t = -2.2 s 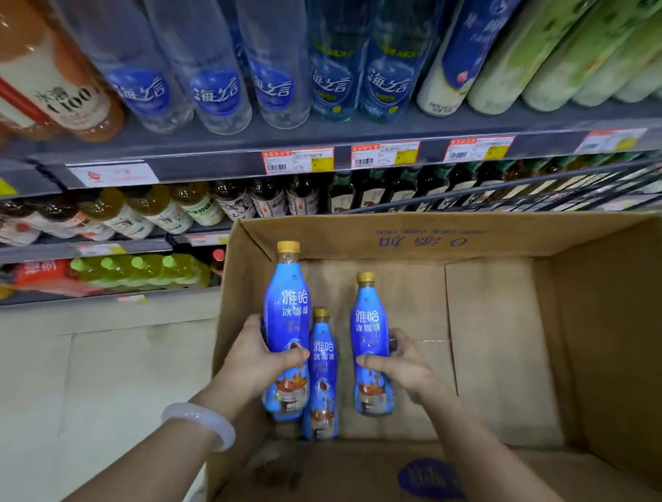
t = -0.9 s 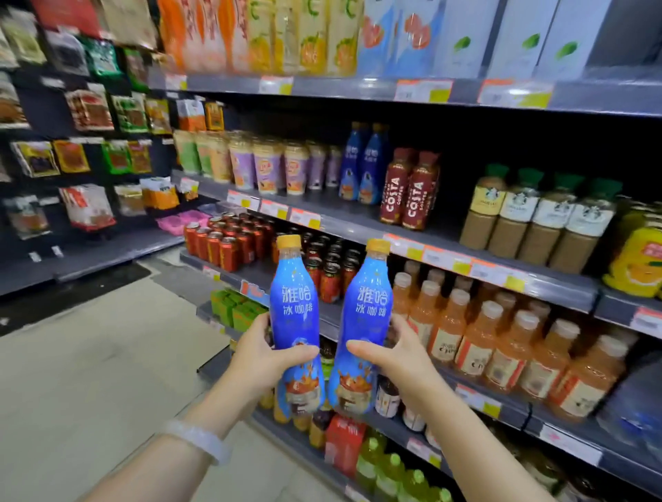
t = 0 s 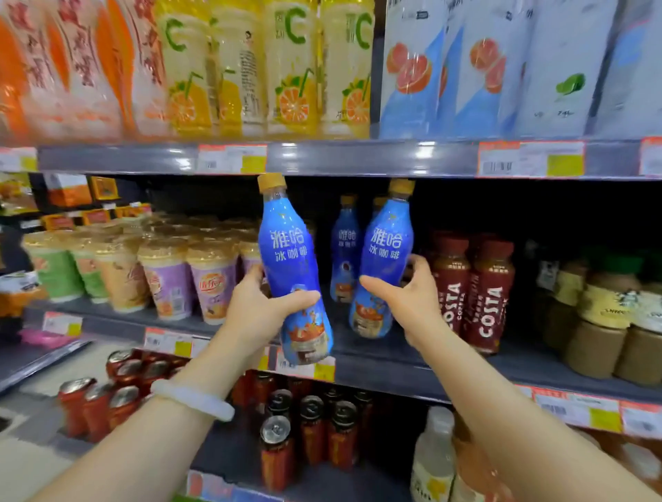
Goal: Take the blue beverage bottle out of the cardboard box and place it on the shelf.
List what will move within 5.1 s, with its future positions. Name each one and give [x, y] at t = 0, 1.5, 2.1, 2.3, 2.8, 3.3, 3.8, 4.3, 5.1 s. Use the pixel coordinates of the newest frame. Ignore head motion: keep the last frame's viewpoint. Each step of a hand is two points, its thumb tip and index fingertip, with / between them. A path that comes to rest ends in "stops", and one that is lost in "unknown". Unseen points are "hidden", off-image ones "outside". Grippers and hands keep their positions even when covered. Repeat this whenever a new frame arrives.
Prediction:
blue iced coffee bottle: [293, 271] [343, 265] [343, 262] stops
left hand: [319, 303]/[296, 274] [350, 311]/[329, 289] [349, 304]/[332, 284] [348, 303]/[332, 282] [351, 308]/[333, 282] [346, 305]/[317, 272] [436, 352]/[432, 306] outside outside
right hand: [362, 279]/[392, 257] [362, 300]/[385, 277] [362, 299]/[383, 278] [361, 298]/[383, 278] [362, 301]/[384, 281] [361, 300]/[387, 276] [445, 362]/[452, 329] outside outside

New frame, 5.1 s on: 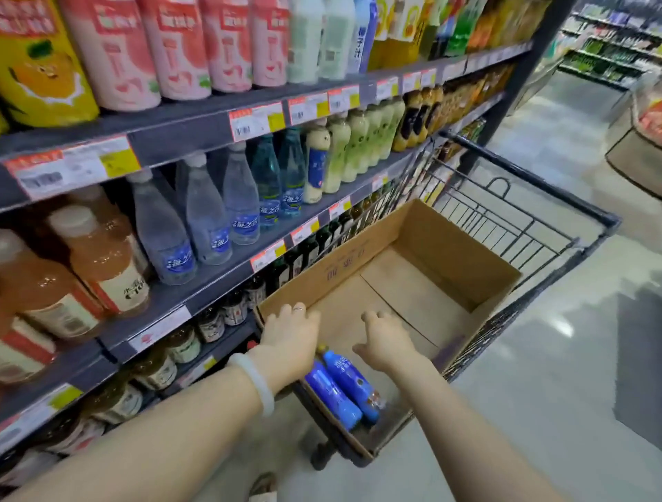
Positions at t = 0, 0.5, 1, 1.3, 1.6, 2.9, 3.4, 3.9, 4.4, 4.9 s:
blue iced coffee bottle: [351, 382] [351, 382] [349, 364] [332, 324] [297, 323] [293, 330] [155, 472] hidden hidden hidden
blue iced coffee bottle: [329, 391] [329, 391] [329, 391] [329, 391] [329, 391] [344, 324] [255, 414] hidden hidden hidden
left hand: [309, 346]/[310, 319] [336, 347]/[323, 328] [348, 367]/[324, 354] [360, 329]/[330, 321] [328, 330]/[288, 321] [321, 336]/[279, 329] [217, 465]/[122, 482] unknown
right hand: [353, 343]/[364, 319] [363, 367]/[365, 358] [350, 378]/[349, 365] [337, 342]/[332, 326] [335, 361]/[333, 353] [340, 351]/[341, 325] [238, 460]/[238, 369] unknown

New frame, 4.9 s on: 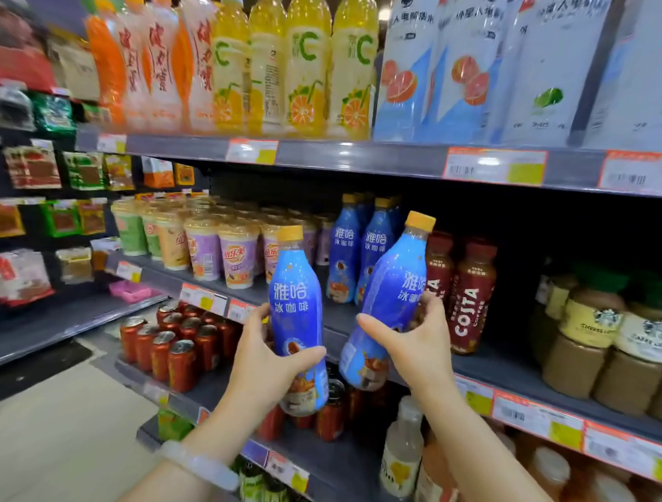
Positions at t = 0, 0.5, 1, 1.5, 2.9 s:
blue iced coffee bottle: [297, 322] [295, 262] [309, 250] [329, 254] [338, 256]
blue iced coffee bottle: [387, 302] [376, 261] [367, 265] stops
left hand: [326, 356]/[287, 308] [311, 289]/[286, 250] [322, 277]/[304, 242] [339, 281]/[322, 243] [341, 296]/[331, 264]
right hand: [357, 321]/[398, 293] [352, 272]/[395, 257] [341, 279]/[386, 263] [345, 292]/[386, 272] [345, 293]/[381, 273]

